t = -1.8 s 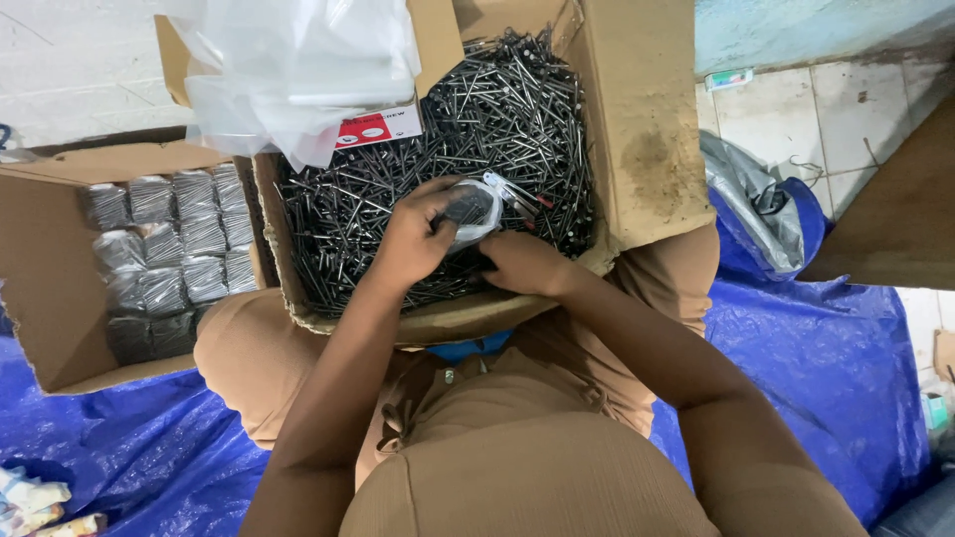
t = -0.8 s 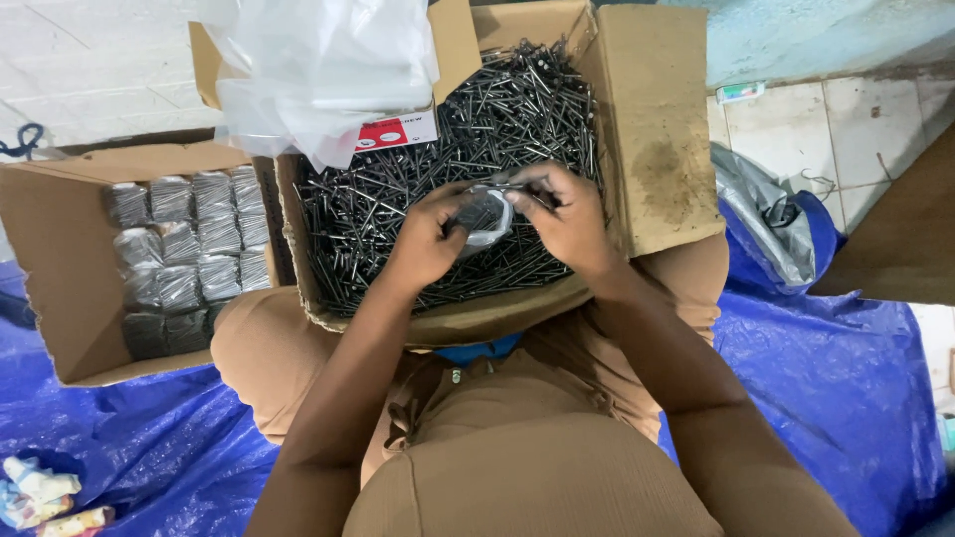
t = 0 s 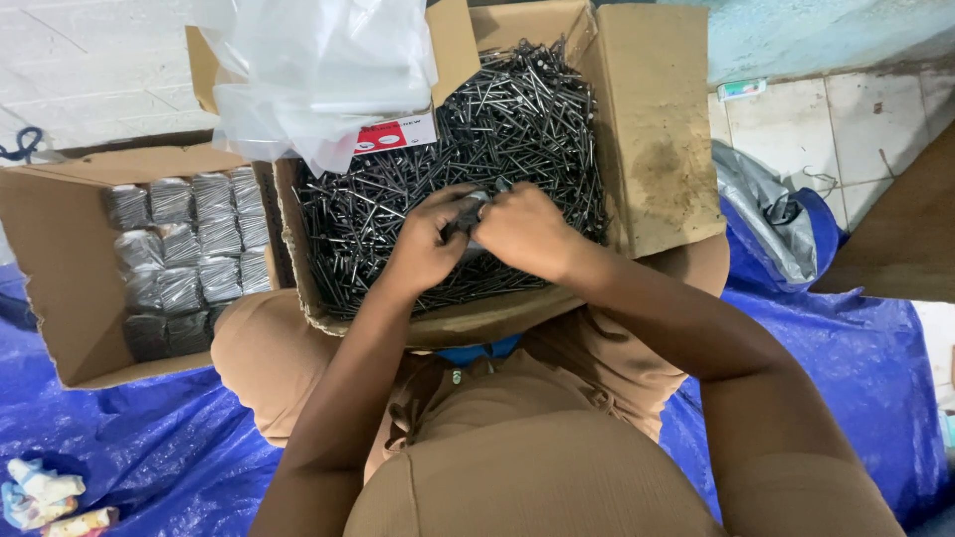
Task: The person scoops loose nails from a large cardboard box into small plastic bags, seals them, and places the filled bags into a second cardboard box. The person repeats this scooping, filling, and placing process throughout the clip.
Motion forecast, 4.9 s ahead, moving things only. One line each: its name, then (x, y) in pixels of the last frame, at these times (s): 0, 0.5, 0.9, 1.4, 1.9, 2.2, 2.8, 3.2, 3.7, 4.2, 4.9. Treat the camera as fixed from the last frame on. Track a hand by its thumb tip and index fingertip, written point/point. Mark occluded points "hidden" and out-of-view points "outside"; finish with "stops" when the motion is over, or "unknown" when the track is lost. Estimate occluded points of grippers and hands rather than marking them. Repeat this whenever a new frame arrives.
small clear plastic bag of nails: (469, 221) (487, 228) (484, 231) (485, 224) (485, 224) (483, 222) (482, 221) (464, 217) (471, 215) (478, 217) (480, 221)
right hand: (494, 221)/(499, 235) (509, 243)/(509, 194) (502, 237)/(503, 227) (527, 247)/(519, 207) (529, 253)/(522, 260) (527, 258)/(515, 256) (519, 224)/(515, 212) (480, 218)/(483, 227) (484, 217)/(480, 221) (509, 227)/(506, 218) (517, 267)/(516, 266)

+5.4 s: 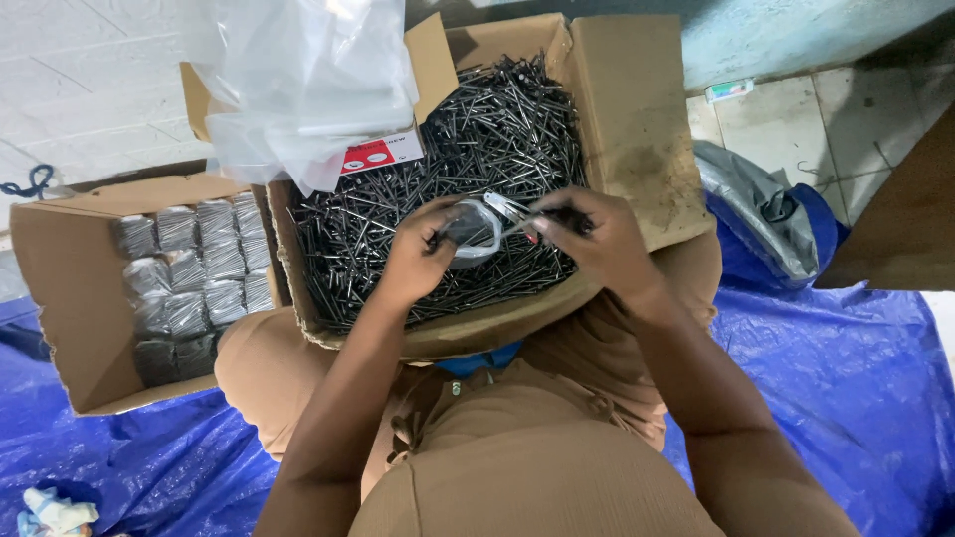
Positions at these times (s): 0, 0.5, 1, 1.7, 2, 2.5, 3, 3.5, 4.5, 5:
right hand: (537, 226)/(537, 210) (478, 250)/(479, 230) (498, 214)/(500, 206) (507, 279)/(502, 265) (506, 277)/(497, 265) (505, 271)/(504, 272) (500, 278)/(511, 285) (521, 270)/(513, 251) (552, 257)/(549, 246) (488, 228)/(483, 233)

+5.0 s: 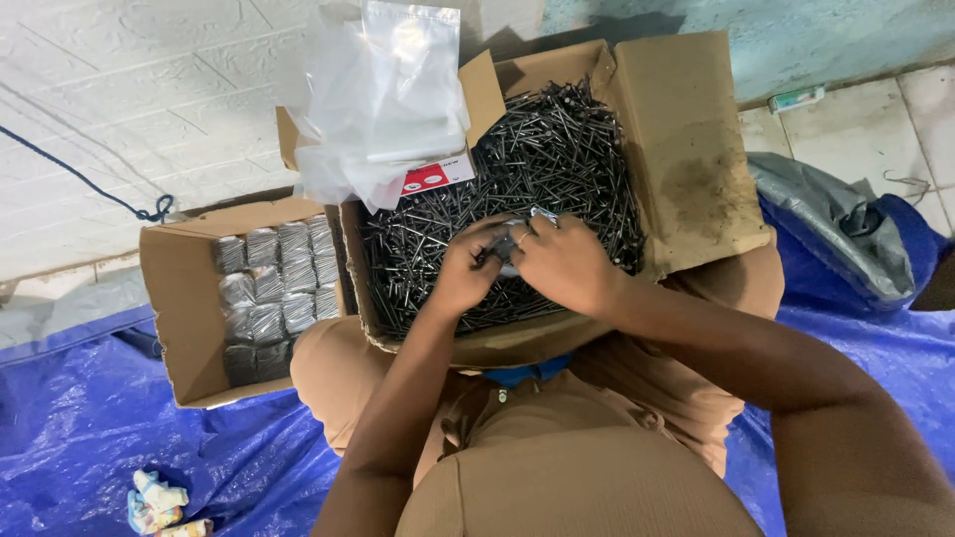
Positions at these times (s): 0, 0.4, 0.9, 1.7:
left hand: (497, 255)/(514, 229) (498, 257)/(514, 230) (494, 252)/(509, 229) (478, 253)/(497, 223)
right hand: (529, 245)/(525, 250) (527, 252)/(529, 254) (537, 263)/(530, 212) (540, 265)/(516, 247)

